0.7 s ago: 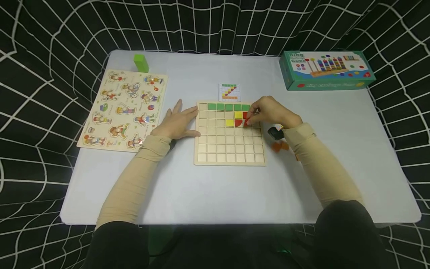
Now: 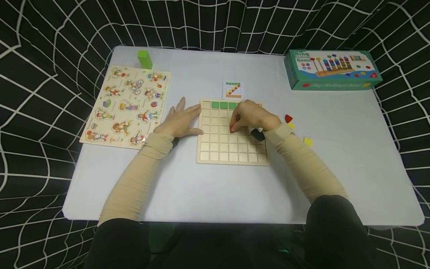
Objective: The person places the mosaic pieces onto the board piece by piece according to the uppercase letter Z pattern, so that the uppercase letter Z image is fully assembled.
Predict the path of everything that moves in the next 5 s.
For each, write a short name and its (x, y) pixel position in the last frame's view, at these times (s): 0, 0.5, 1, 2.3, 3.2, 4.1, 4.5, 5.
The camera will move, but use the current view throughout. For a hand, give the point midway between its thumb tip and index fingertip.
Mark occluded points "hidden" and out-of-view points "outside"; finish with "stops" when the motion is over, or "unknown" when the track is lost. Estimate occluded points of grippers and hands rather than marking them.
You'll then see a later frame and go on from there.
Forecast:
yellow square tile: (308, 141) (308, 141) hidden (308, 141) (249, 122) (223, 128) stops
right hand: (236, 130) (236, 129) (267, 126) (315, 140) (256, 123) (229, 130) (238, 124) (269, 121)

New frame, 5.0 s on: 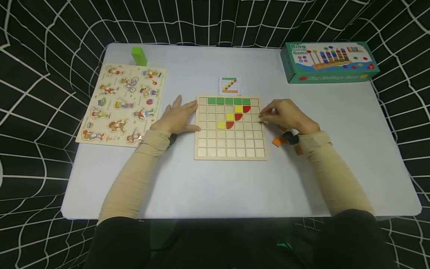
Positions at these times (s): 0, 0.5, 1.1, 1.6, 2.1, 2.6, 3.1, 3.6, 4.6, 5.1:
red quarter-circle tile: (285, 112) (285, 112) (284, 114) (279, 108) (271, 109) (242, 119) (223, 131) (221, 133) stops
right hand: (266, 116) (291, 116) (291, 113) (287, 109) (278, 105) (246, 117) (225, 130) (228, 133) (244, 125) (289, 118)

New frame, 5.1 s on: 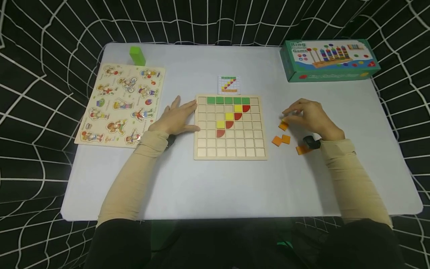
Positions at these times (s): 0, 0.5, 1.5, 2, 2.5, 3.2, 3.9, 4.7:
yellow square tile: (286, 120) (286, 120) (247, 118) (214, 130) (212, 134) stops
orange square tile: (284, 126) (284, 126) (284, 126) (284, 126) (284, 126) (284, 127) (285, 128) (251, 123)
right hand: (288, 117) (293, 120) (253, 118) (220, 129) (215, 133) (271, 120) (293, 129) (258, 125)

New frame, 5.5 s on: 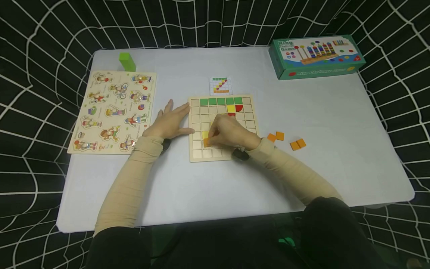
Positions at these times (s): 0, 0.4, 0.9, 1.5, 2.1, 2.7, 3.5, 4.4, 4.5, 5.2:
orange square tile: (271, 137) (271, 137) (271, 138) (271, 139) (267, 132) (223, 138) (216, 142) stops
right hand: (214, 143) (212, 143) (240, 131) (274, 134) (275, 131) (229, 136) (221, 141) (262, 129) (271, 130) (285, 135)

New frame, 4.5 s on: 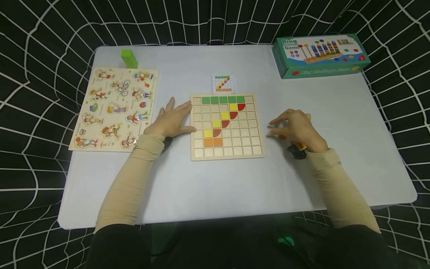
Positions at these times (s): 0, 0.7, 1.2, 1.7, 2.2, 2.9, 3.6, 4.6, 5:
orange square tile: (282, 137) (282, 135) (249, 132) (227, 139) stops
orange square tile: (304, 143) (304, 143) (304, 143) (304, 143) (304, 143) (304, 143) (307, 153) (261, 130) (237, 139)
right hand: (274, 129) (288, 135) (257, 130) (232, 139) (235, 137) (293, 132) (309, 146) (267, 132) (243, 138)

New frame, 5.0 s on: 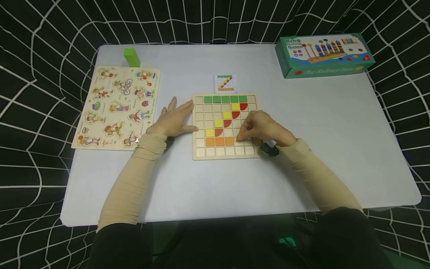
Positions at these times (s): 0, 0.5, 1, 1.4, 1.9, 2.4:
orange square tile: (300, 145) (300, 145) (299, 144) (299, 143) (289, 136) (249, 140)
right hand: (245, 138) (243, 139) (277, 129) (303, 142) (292, 138) (254, 139)

